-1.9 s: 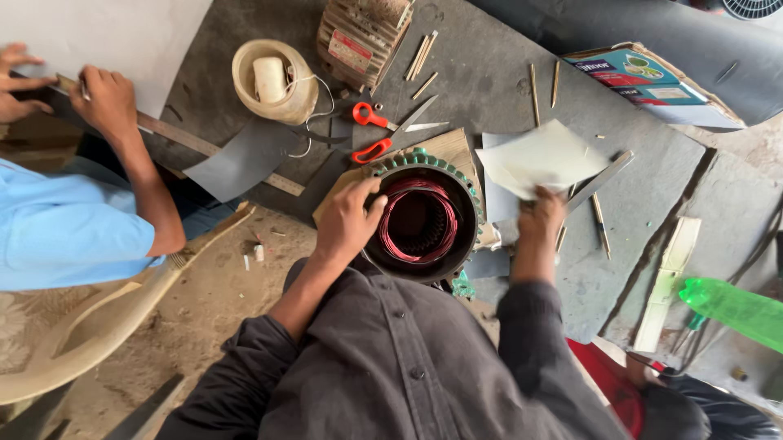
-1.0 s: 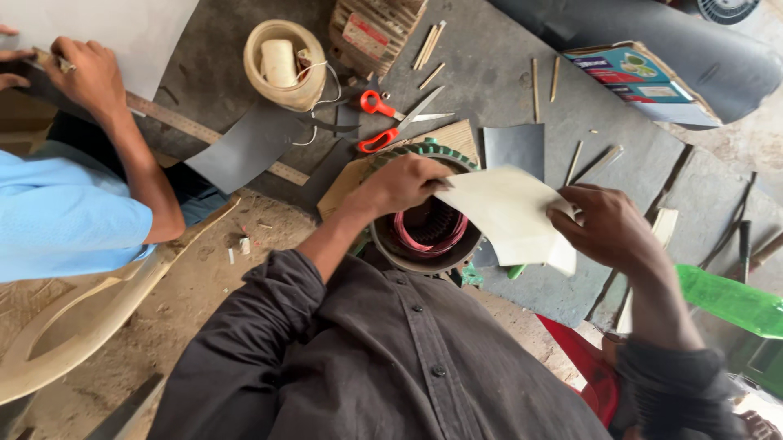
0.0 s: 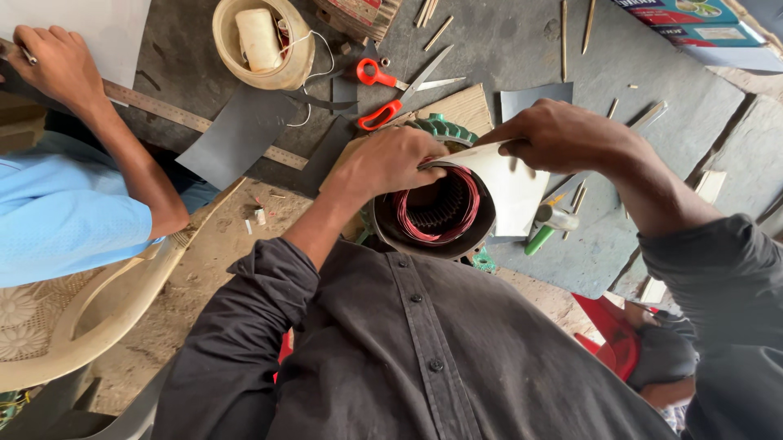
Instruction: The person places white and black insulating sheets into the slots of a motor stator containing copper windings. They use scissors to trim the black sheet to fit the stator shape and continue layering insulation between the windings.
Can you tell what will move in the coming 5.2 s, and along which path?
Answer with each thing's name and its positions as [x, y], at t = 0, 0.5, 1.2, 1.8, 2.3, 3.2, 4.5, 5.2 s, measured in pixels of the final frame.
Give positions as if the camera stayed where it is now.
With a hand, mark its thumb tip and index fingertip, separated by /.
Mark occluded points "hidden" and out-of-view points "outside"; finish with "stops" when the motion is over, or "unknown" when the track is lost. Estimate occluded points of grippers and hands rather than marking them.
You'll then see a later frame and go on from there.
white insulating sheet: [504, 183] [509, 174] [486, 160] [462, 168] [456, 163] [449, 174] [446, 169] [434, 181]
left hand: [432, 168]/[436, 157] [432, 154]/[441, 151] [421, 152]/[436, 146] [401, 168]/[405, 159] [397, 170]/[403, 158] [409, 179]/[404, 158] [414, 188]/[424, 159] [405, 187]/[416, 166]
right hand: [500, 146]/[479, 137] [530, 231]/[533, 171] [505, 181]/[502, 183] [491, 187]/[495, 167] [494, 204]/[494, 164] [494, 173]/[486, 157] [483, 206]/[457, 144] [474, 179]/[439, 153]

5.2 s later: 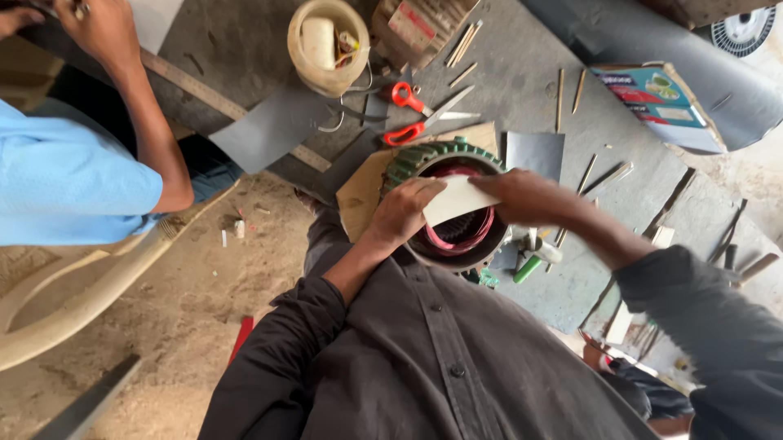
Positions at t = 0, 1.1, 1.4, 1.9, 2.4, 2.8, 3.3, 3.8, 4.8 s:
white insulating sheet: [456, 198] [473, 201] [477, 192] [477, 193] [473, 187] [465, 180] [466, 179] [462, 174] [453, 178]
left hand: [427, 199]/[443, 181] [432, 199]/[437, 180] [431, 202]/[440, 182] [437, 200]/[437, 183] [429, 198]/[434, 178] [425, 188]/[428, 174] [421, 183]/[426, 168] [426, 174]/[430, 164] [417, 164]/[420, 162]
right hand: [494, 202]/[465, 174] [524, 201]/[509, 190] [512, 204]/[506, 186] [509, 201]/[504, 186] [498, 203]/[503, 187] [503, 198]/[494, 180] [484, 197]/[495, 180] [490, 196]/[487, 177] [496, 179]/[485, 169]

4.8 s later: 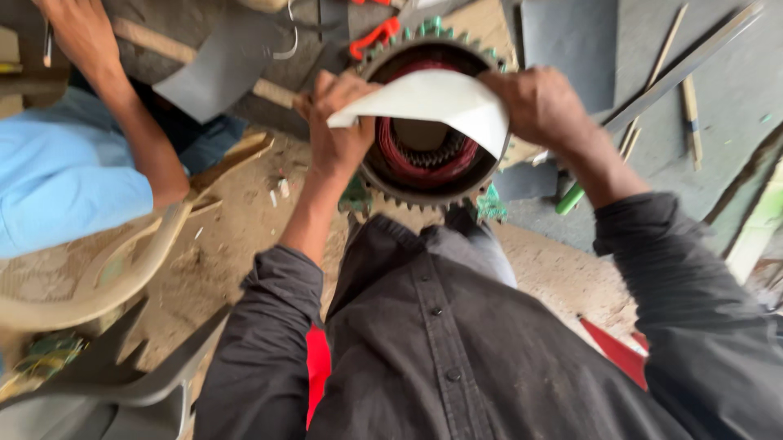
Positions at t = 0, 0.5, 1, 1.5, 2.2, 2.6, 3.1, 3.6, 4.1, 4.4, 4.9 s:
white insulating sheet: [434, 97] [423, 50] [426, 66] [424, 65] [432, 75] [443, 84] [460, 104] [451, 102] [452, 101] [451, 97] [445, 95]
left hand: [378, 90]/[383, 88] [370, 76]/[362, 79] [384, 92]/[388, 67] [376, 87]/[378, 68] [386, 102]/[379, 95] [363, 107]/[358, 94] [392, 157]/[380, 127] [385, 139]/[379, 140] [417, 166]/[420, 136] [430, 156]/[438, 114] [450, 159]/[467, 117]
right hand: [497, 83]/[481, 74] [481, 76]/[473, 63] [472, 87]/[463, 70] [465, 98]/[462, 78] [462, 94]/[470, 103] [420, 185]/[432, 180] [487, 149]/[495, 128] [486, 138]/[490, 127] [487, 136]/[486, 135] [488, 135]/[487, 131] [487, 122]/[484, 134]

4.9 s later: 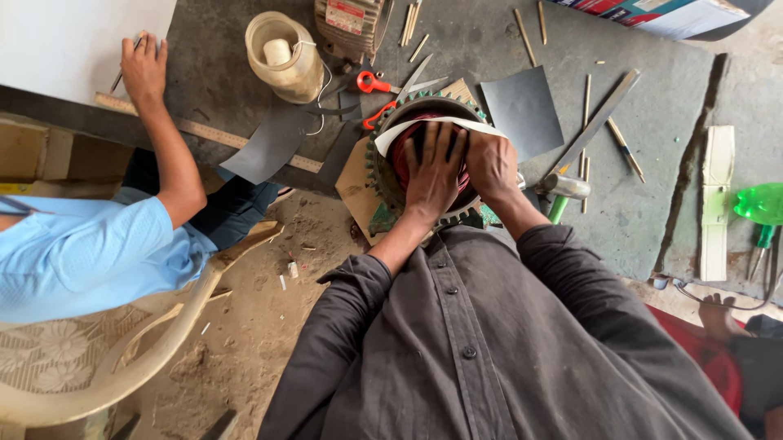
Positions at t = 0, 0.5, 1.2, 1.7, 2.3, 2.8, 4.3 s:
white insulating sheet: [440, 120] [434, 108] [460, 108] [460, 114] [448, 127] [443, 142] [423, 129]
narrow black insulating strip: hidden hidden hidden [427, 180] [524, 138] [515, 122] [515, 122]
left hand: [452, 166]/[461, 130] [451, 167]/[464, 135] [436, 99]/[443, 101] [442, 115]/[445, 99] [415, 178]/[401, 140] [398, 150]/[398, 146] [398, 156]/[390, 142]
right hand: [474, 134]/[473, 145] [471, 127]/[477, 132] [467, 118]/[462, 112] [533, 186]/[526, 173] [532, 172]/[546, 177] [475, 147]/[465, 132] [456, 131]/[460, 138]

